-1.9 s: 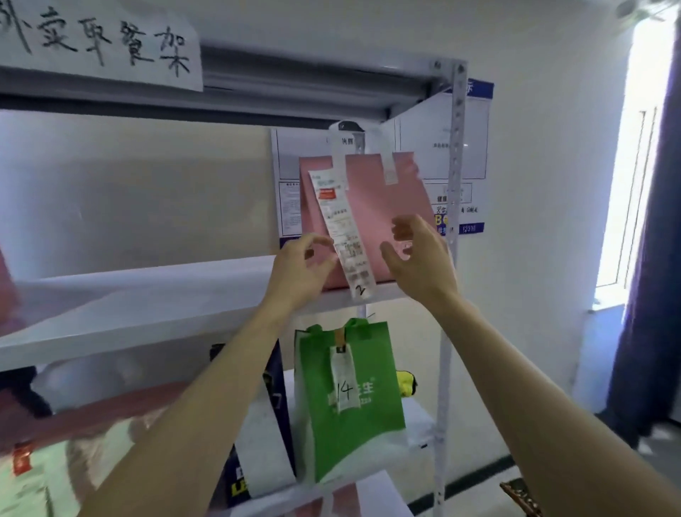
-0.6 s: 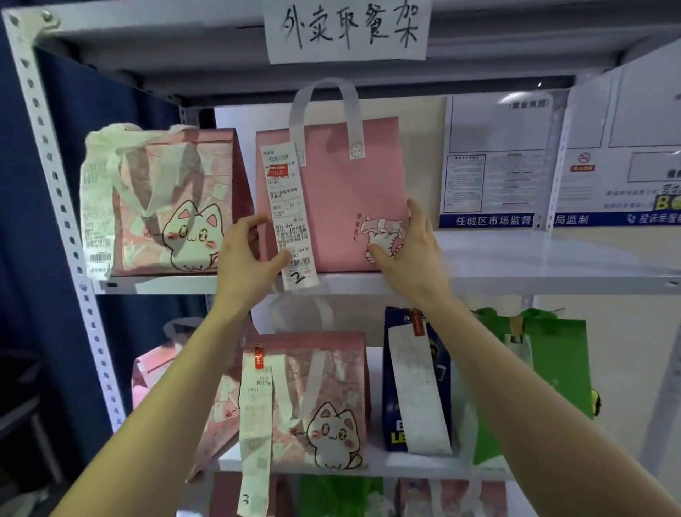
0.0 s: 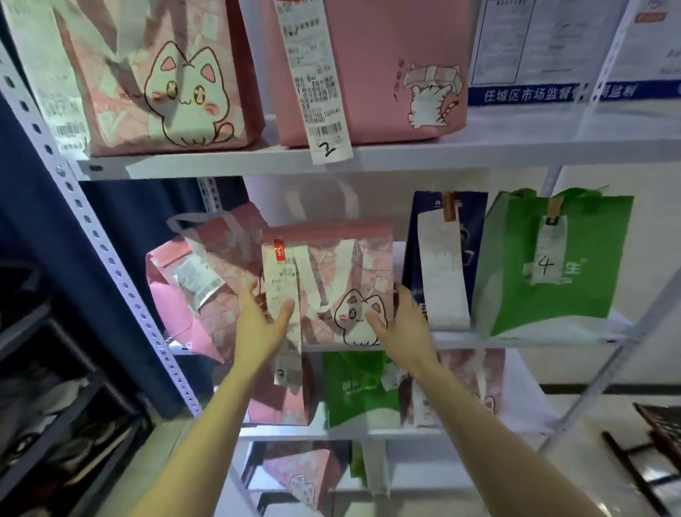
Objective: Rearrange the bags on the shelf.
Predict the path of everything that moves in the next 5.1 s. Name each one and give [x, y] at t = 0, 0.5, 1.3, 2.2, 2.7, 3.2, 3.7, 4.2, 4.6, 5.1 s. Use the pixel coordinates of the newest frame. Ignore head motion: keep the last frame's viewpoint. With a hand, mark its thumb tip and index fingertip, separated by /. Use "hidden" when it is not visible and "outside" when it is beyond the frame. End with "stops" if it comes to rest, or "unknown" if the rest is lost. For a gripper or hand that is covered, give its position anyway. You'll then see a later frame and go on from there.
pink cat bag with receipt marked 3: [330, 286] [348, 324] outside [577, 64] stops
blue paper bag with long receipt: [445, 259] [445, 259] [445, 259] [445, 259] [445, 259] [445, 259] [444, 261] [347, 270] [318, 268] [318, 264]
pink cat bag with small barcode label: [208, 282] [208, 282] [208, 282] [208, 282] [208, 282] [208, 282] [208, 282] [208, 282] [208, 282] [222, 279]
left hand: [292, 301]/[260, 280] [294, 374]/[273, 337] [556, 77]/outside [495, 102]/[477, 30] [449, 334]/[441, 300] [401, 410]/[393, 381] [425, 282]/[402, 275] [321, 290]/[313, 299] [281, 289]/[272, 293] [202, 299]/[200, 303]
right hand: [369, 310]/[393, 291] [396, 360]/[418, 330] outside [672, 100]/outside [550, 334]/[532, 316] [486, 382]/[475, 373] [464, 348]/[456, 330] [387, 341]/[383, 326] [341, 327]/[345, 316] [340, 294]/[344, 294]

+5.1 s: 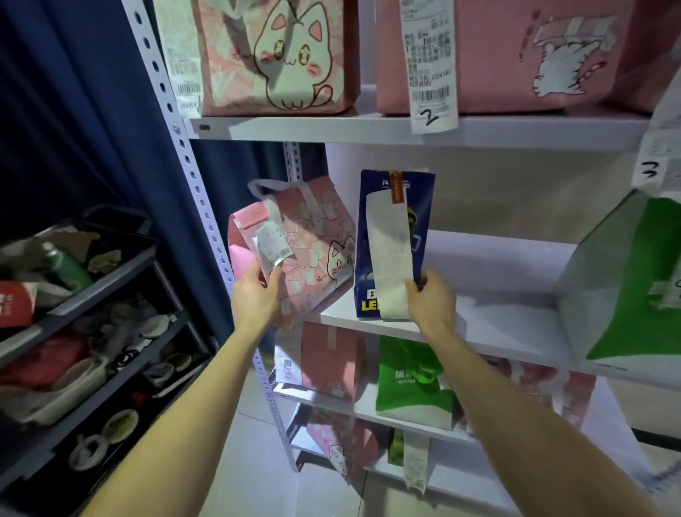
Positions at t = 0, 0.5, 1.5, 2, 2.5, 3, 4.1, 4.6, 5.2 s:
blue paper bag with long receipt: [392, 245] [341, 234] [329, 237] stops
pink cat bag with small barcode label: [296, 247] [233, 296] [342, 511] outside outside [483, 461] [476, 469] stops
left hand: [277, 263]/[274, 267] [194, 317]/[192, 337] [287, 510]/outside outside outside [451, 485]/[446, 457] outside/[441, 504] [430, 500]/[438, 480] [571, 385]/[556, 344]
right hand: [410, 280]/[414, 281] [359, 274]/[361, 270] [403, 502]/[410, 504] outside outside [511, 503]/[520, 487] outside outside/[515, 500] [680, 385]/outside

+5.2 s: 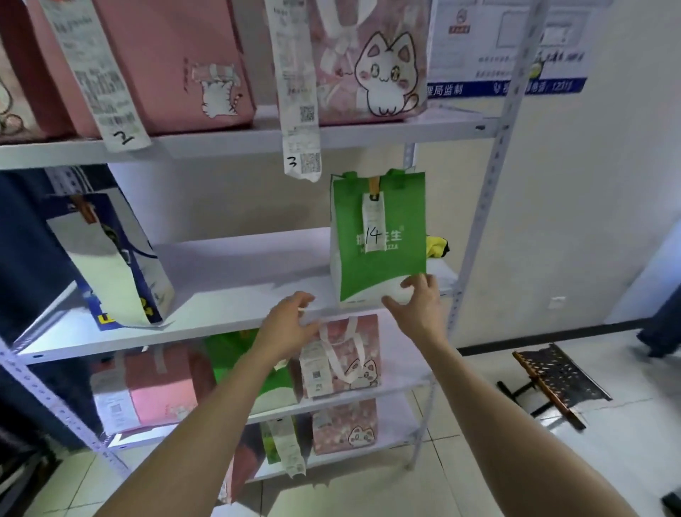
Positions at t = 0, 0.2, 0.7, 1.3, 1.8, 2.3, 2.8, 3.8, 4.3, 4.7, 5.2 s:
blue paper bag with long receipt: [109, 258] [109, 258] [109, 258] [109, 258] [76, 269] [49, 273] stops
green pizza bag marked 14: [380, 239] [380, 234] [268, 242] [253, 240] [253, 240] [253, 240] [246, 242] [199, 253] stops
left hand: [324, 320]/[315, 295] [354, 288]/[328, 254] [263, 306]/[239, 276] [92, 295]/[70, 280] [66, 337]/[46, 299] [27, 321]/[15, 297] [210, 299]/[198, 277] [184, 326]/[165, 298] [176, 331]/[160, 301] [177, 412]/[180, 384] [186, 458]/[194, 431]
right hand: [383, 297]/[403, 284] [392, 277]/[428, 251] [293, 292]/[305, 263] [154, 286]/[171, 266] [78, 330]/[106, 309] [114, 334]/[127, 299] [260, 280]/[278, 273] [231, 311]/[252, 284] [247, 323]/[265, 294] [244, 400]/[258, 377] [262, 446]/[272, 429]

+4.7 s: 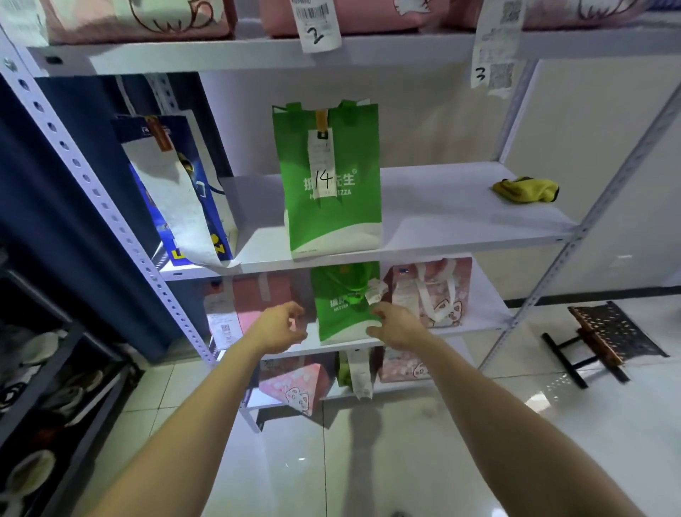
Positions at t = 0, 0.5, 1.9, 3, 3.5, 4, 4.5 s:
pink cat bag marked 34: [294, 384] [294, 384] [294, 384] [295, 377] [292, 392] [295, 425] [348, 413]
left hand: [305, 334]/[301, 311] [313, 375]/[312, 353] [318, 421]/[308, 408] [276, 447]/[278, 440] [270, 420]/[259, 413] [268, 462]/[261, 454] [311, 454]/[295, 429]
right hand: [368, 328]/[373, 310] [382, 370]/[384, 356] [372, 394]/[370, 387] [306, 410]/[316, 407] [320, 408]/[322, 408] [325, 446]/[336, 429] [385, 441]/[396, 422]

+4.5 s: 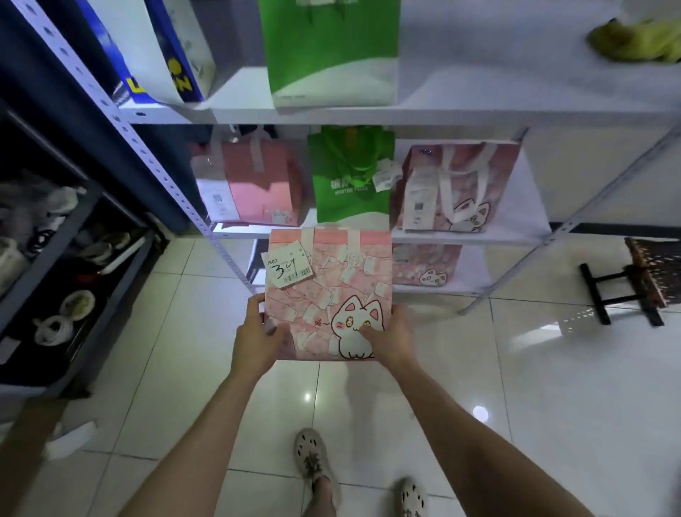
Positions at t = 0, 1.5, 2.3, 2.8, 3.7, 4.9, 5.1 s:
pink cat bag marked 34: [328, 294] [531, 0] outside outside stops
green Mister Pizza bag with small tag: [352, 176] [352, 176] [352, 176] [352, 176] [352, 176] [342, 238] [326, 278]
left hand: [285, 325]/[271, 300] [471, 77]/[454, 20] [465, 102]/[436, 46] [429, 244]/[416, 223] [291, 265]/[290, 251] [306, 267]/[309, 263] [296, 305]/[297, 311]
right hand: [363, 327]/[379, 312] [557, 78]/[583, 58] [583, 100]/[598, 75] [503, 234]/[495, 219] [351, 258]/[356, 248] [370, 270]/[373, 270] [361, 299]/[363, 293]

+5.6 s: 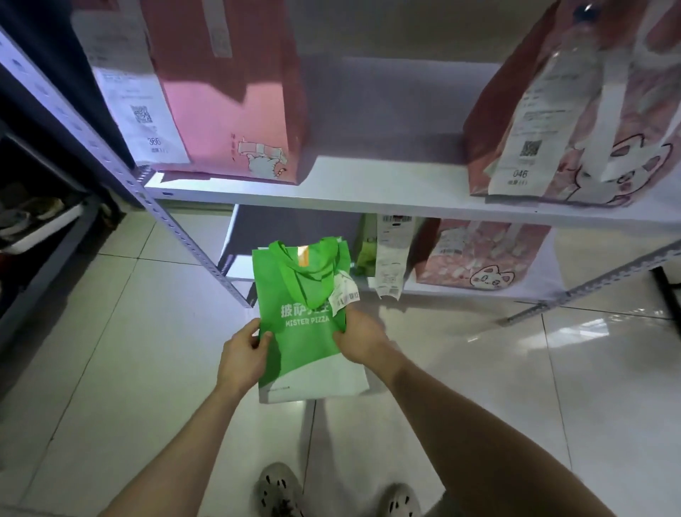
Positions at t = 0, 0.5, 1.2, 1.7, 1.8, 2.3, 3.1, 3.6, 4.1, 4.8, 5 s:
green Mister Pizza bag with small tag: [309, 322] [296, 252] [309, 272] stops
narrow light green bag with long receipt: [385, 250] [385, 250] [385, 250] [386, 239] [383, 239] [382, 259] [423, 108] [419, 84] [434, 107] stops
left hand: [266, 333]/[273, 328] [263, 255]/[267, 250] [273, 277]/[277, 273] [355, 254]/[352, 238] [358, 252]/[354, 241] [355, 263]/[367, 253] [387, 88]/[381, 81] [389, 140]/[367, 113] [417, 168]/[412, 152] [251, 196]/[245, 182] [195, 184]/[167, 154]
right hand: [338, 331]/[344, 316] [328, 250]/[332, 252] [336, 288]/[338, 278] [393, 253]/[411, 238] [392, 252]/[398, 244] [397, 266]/[396, 266] [472, 96]/[469, 84] [417, 139]/[439, 119] [530, 181]/[533, 177] [314, 182]/[320, 178] [276, 161]/[297, 139]

